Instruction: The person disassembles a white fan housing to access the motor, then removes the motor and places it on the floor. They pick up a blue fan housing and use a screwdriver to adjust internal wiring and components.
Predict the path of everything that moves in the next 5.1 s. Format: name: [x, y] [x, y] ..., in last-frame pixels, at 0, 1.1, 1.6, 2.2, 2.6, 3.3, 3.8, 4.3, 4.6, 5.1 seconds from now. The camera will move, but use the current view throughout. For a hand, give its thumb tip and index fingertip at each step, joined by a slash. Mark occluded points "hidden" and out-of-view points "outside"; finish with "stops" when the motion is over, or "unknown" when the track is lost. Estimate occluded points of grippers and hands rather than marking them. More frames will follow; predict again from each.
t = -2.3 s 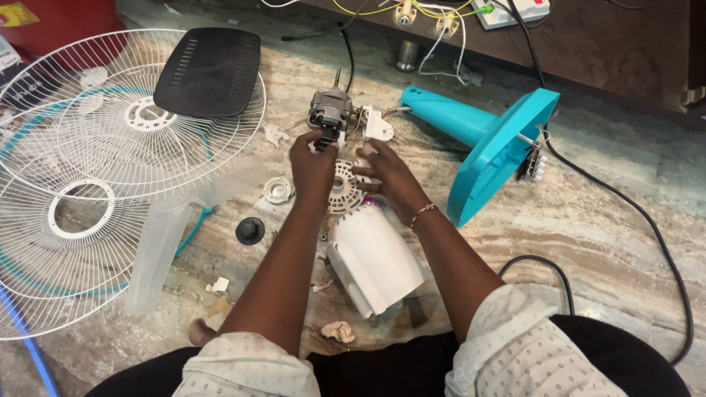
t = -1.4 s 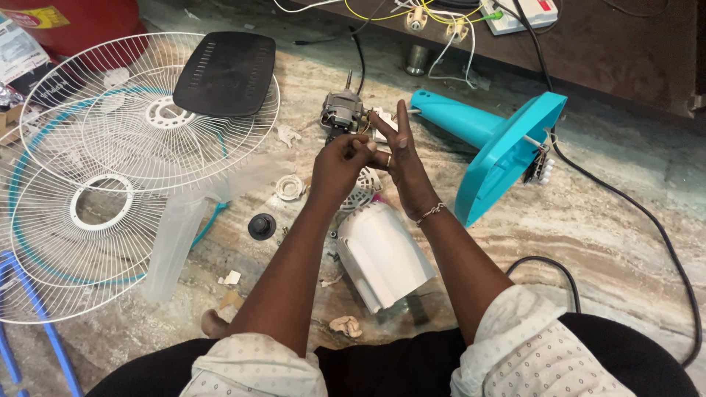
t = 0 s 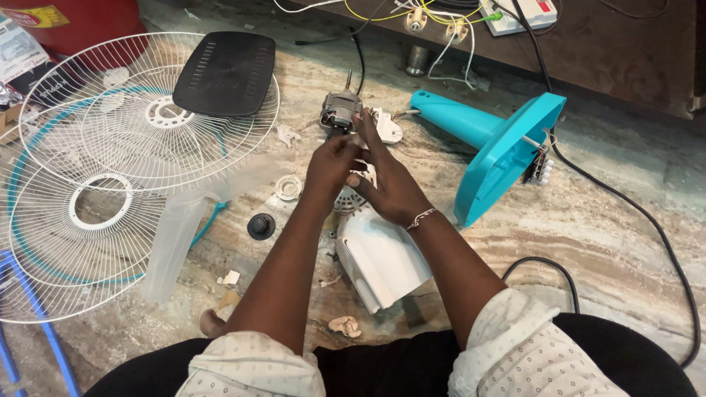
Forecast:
teal fan base with stand: [500, 148] [500, 148] [500, 148] [500, 148] [501, 140] [453, 151] [417, 150] [417, 150] [422, 153] [422, 153]
white motor housing: [382, 258] [382, 258] [382, 258] [382, 258] [382, 258] [382, 258] [382, 258] [382, 258] [381, 258] [356, 216]
push-button switch block: [539, 168] [539, 168] [539, 168] [539, 168] [539, 168] [504, 182] [471, 199] stops
left hand: [356, 145]/[359, 141] [311, 120]/[357, 133] [349, 129]/[359, 143] [370, 180]/[357, 181] [348, 205]/[334, 210] [373, 186]/[366, 167] [361, 188]/[345, 155] [360, 178]/[349, 157] [368, 199]/[341, 227] [320, 158]/[324, 197]
right hand: [346, 179]/[368, 109] [339, 189]/[331, 160] [336, 190]/[335, 176] [431, 130]/[431, 115] [471, 144]/[529, 127] [401, 151]/[458, 121] [386, 157]/[405, 115] [450, 152]/[439, 155] [401, 184]/[403, 193] [410, 169]/[392, 173]

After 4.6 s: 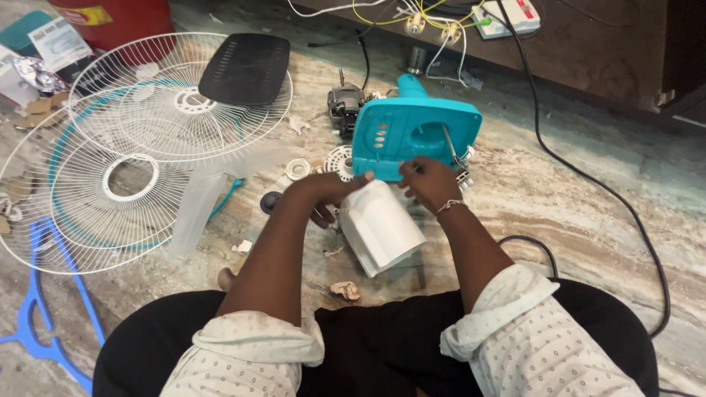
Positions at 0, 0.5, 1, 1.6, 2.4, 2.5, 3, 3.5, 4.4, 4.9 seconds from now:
white motor housing: [379, 226] [358, 188] [290, 94] [308, 58] stops
push-button switch block: [462, 176] [462, 176] [462, 176] [462, 176] [461, 176] [460, 177] [438, 187] [440, 157] [415, 165] [407, 181]
left hand: [370, 177]/[343, 206] [327, 137]/[329, 176] [255, 113]/[282, 122] [324, 128]/[327, 129] [367, 156]/[356, 139] [367, 153]/[357, 139] [366, 146]/[359, 133] [367, 143]/[358, 133] [369, 140]/[361, 130] [370, 139]/[361, 130]
right hand: [400, 165]/[402, 174] [409, 149]/[392, 154] [395, 146]/[380, 149] [396, 147]/[387, 150] [461, 173]/[490, 173] [458, 172]/[488, 166] [440, 175]/[447, 179] [457, 132]/[473, 136] [421, 150]/[424, 158] [403, 163]/[413, 172]

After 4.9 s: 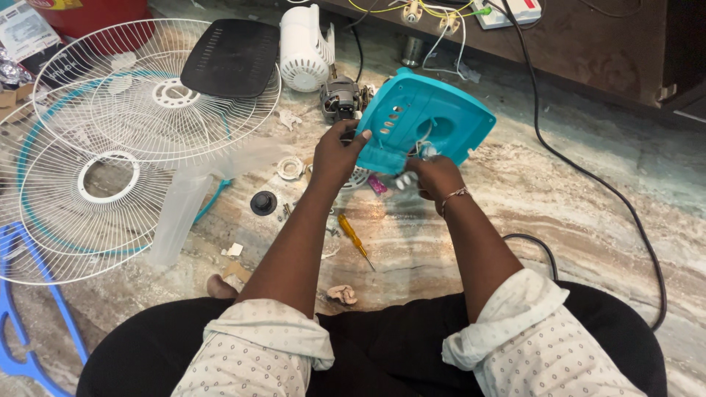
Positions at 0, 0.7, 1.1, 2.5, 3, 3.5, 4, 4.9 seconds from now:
teal fan base with stand: [422, 121] [422, 122] [419, 122] [474, 116] [477, 116] [469, 126] [461, 120] [446, 127]
push-button switch block: [407, 179] [401, 141] [421, 140] [479, 142] [496, 141] hidden hidden hidden
white plastic neck bracket: hidden hidden hidden [379, 106] [368, 123] [330, 143] [329, 134] [313, 127]
left hand: [369, 134]/[359, 125] [369, 126]/[359, 115] [369, 121]/[361, 110] [461, 172]/[463, 123] [468, 164]/[467, 138] [487, 189]/[489, 127] [468, 179]/[477, 128] [464, 189]/[478, 158]
right hand: [403, 159]/[413, 169] [398, 143]/[403, 146] [418, 125]/[434, 142] [498, 112]/[483, 118] [499, 111]/[488, 113] [496, 115]/[476, 116] [488, 117]/[464, 113] [473, 124]/[455, 125]

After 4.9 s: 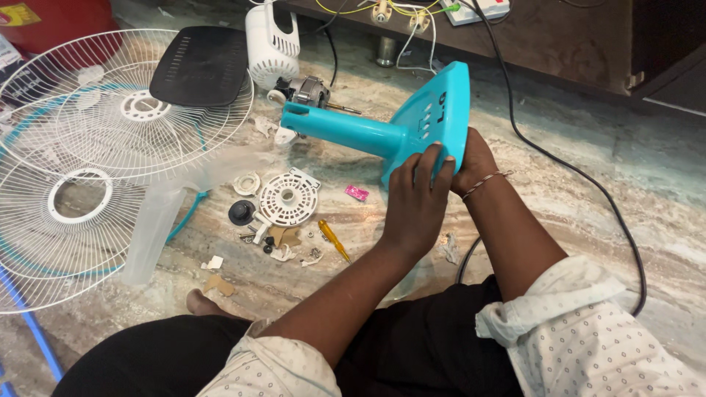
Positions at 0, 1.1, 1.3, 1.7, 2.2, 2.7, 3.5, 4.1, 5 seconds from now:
teal fan base with stand: [419, 128] [412, 126] [402, 129] [398, 127] [432, 132] [405, 140] [380, 135] [391, 139] [391, 147]
metal fan motor: [306, 94] [307, 91] [307, 91] [307, 91] [303, 91] [321, 98] stops
push-button switch block: hidden [431, 123] [418, 112] [416, 121] [437, 129] [407, 111] [379, 119] [391, 125] [393, 132]
white plastic neck bracket: [286, 135] [298, 133] [298, 139] [282, 134] [322, 124] [334, 111] [350, 95] stops
left hand: [440, 189]/[450, 158] [411, 157]/[412, 113] [389, 135]/[373, 99] [412, 136]/[385, 113] [423, 144]/[402, 116] [376, 126]/[362, 101] [353, 128]/[343, 106] [351, 145]/[332, 112] [298, 247]/[294, 250]
right hand: [447, 123]/[430, 125] [445, 109]/[436, 118] [433, 112]/[430, 117] [419, 121]/[419, 125] [446, 129]/[461, 94] [423, 123]/[433, 106] [404, 128]/[409, 117] [401, 161]/[420, 125] [389, 224]/[404, 220]

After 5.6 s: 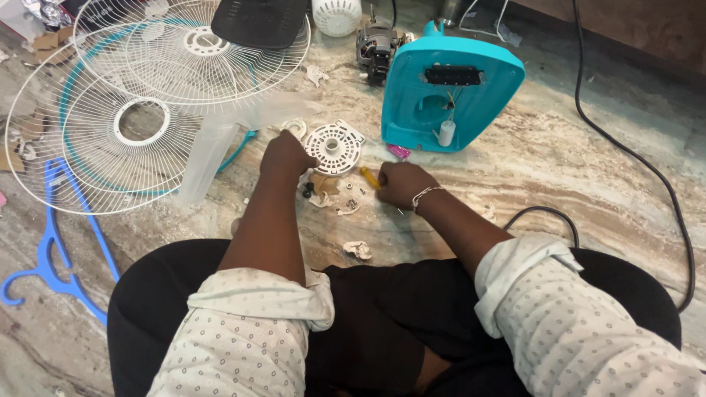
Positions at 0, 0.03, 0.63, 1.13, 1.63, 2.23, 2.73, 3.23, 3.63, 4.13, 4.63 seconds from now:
round white perforated motor cover: [333, 148] [333, 147] [335, 125] [342, 119] [356, 132] [365, 118] stops
yellow screwdriver: [374, 182] [375, 177] [382, 169] [380, 168] [392, 168] stops
brown cardboard scrap: [324, 185] [324, 185] [324, 185] [324, 185] [322, 158] [338, 150] [346, 145] stops
left hand: [321, 164]/[293, 139] [324, 162]/[293, 133] [329, 133]/[320, 120] [344, 128]/[328, 120] [336, 122]/[331, 113] [299, 177]/[293, 173] [305, 183]/[304, 183] [309, 169]/[314, 164] [274, 178]/[270, 177] [285, 175]/[281, 175] [332, 126]/[329, 125]
right hand: [380, 194]/[385, 182] [382, 190]/[387, 181] [386, 187]/[394, 174] [385, 185]/[394, 173] [345, 190]/[329, 171] [355, 177]/[353, 171] [339, 188]/[332, 177] [334, 204]/[323, 193] [338, 200]/[326, 194] [334, 197]/[326, 189] [342, 193]/[333, 190]

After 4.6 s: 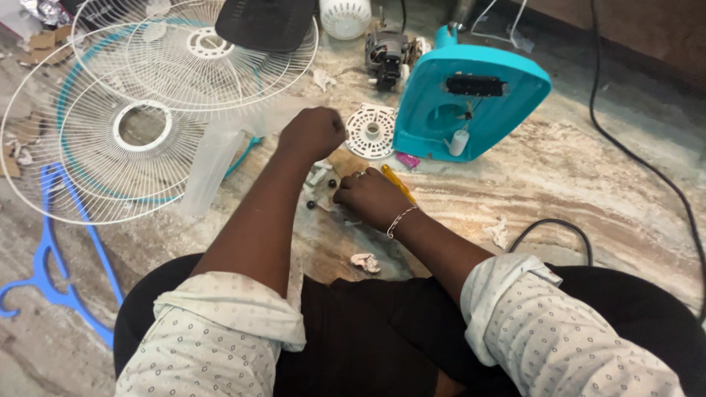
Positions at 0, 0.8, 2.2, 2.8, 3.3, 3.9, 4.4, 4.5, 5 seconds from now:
teal fan base with stand: [468, 101] [485, 99] [470, 51] [455, 48] [451, 48] [451, 50] [410, 31] [409, 34] [431, 9]
push-button switch block: [475, 86] [492, 89] [472, 20] [455, 15] [449, 15] [450, 19] outside outside outside
left hand: [340, 136]/[337, 134] [455, 100]/[447, 69] [425, 30]/[416, 27] [407, 26]/[402, 26] [405, 24]/[400, 24] [404, 27]/[400, 29] [356, 7]/[354, 6] [358, 11]/[356, 10] [377, 9]/[371, 5]
right hand: [350, 205]/[341, 202] [375, 177]/[376, 167] [396, 145]/[399, 137] [394, 135]/[394, 140] [394, 135]/[393, 151] [393, 141]/[396, 155] [419, 201]/[411, 197] [433, 185]/[436, 190] [516, 107]/[510, 75]

